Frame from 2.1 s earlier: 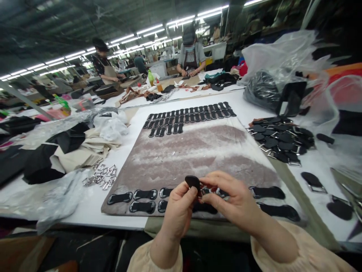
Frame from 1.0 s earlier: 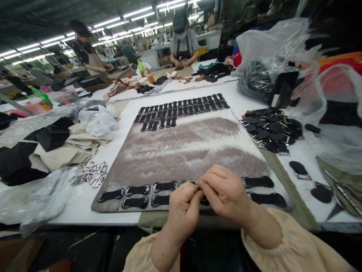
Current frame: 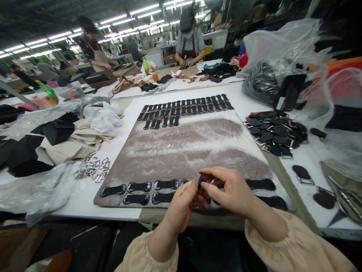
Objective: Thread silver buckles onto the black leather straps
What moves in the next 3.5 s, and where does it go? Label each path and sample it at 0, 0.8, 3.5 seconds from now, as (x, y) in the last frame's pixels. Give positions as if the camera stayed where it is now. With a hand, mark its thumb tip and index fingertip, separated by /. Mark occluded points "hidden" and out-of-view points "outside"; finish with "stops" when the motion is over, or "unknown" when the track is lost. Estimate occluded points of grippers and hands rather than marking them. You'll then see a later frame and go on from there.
folded black leather strap with buckle: (201, 182) (198, 181) (201, 199)
left hand: (198, 180)/(207, 191) (202, 185)/(203, 193) (209, 200)/(210, 206)
right hand: (206, 184)/(198, 174) (208, 184)/(197, 168) (208, 195)/(214, 204)

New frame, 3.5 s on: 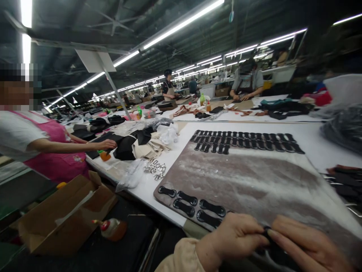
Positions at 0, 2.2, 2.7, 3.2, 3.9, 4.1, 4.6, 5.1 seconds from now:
folded black leather strap with buckle: (267, 233) hidden hidden hidden outside stops
flat black leather strap: (226, 150) (225, 150) (221, 149) (230, 149) (233, 179) (236, 200) (240, 210) (244, 214)
left hand: (272, 243)/(271, 252) (211, 191)/(215, 190) unknown
right hand: (271, 236)/(277, 252) (224, 145)/(228, 147) (222, 146)/(226, 147) (226, 143)/(228, 144) (235, 181)/(239, 173) (242, 202)/(234, 196) (245, 212)/(244, 214) (245, 215)/(244, 219)

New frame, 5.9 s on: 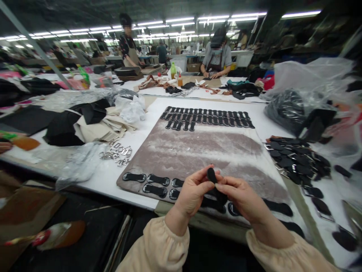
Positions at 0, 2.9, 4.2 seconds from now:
flat black leather strap: (216, 187) (211, 183) (226, 178)
silver buckle: hidden (140, 144) (219, 173)
left hand: (218, 183)/(215, 168) (139, 147)/(142, 143) (219, 179)/(214, 163)
right hand: (218, 185)/(217, 189) (213, 189)/(208, 183) (229, 183)/(222, 182)

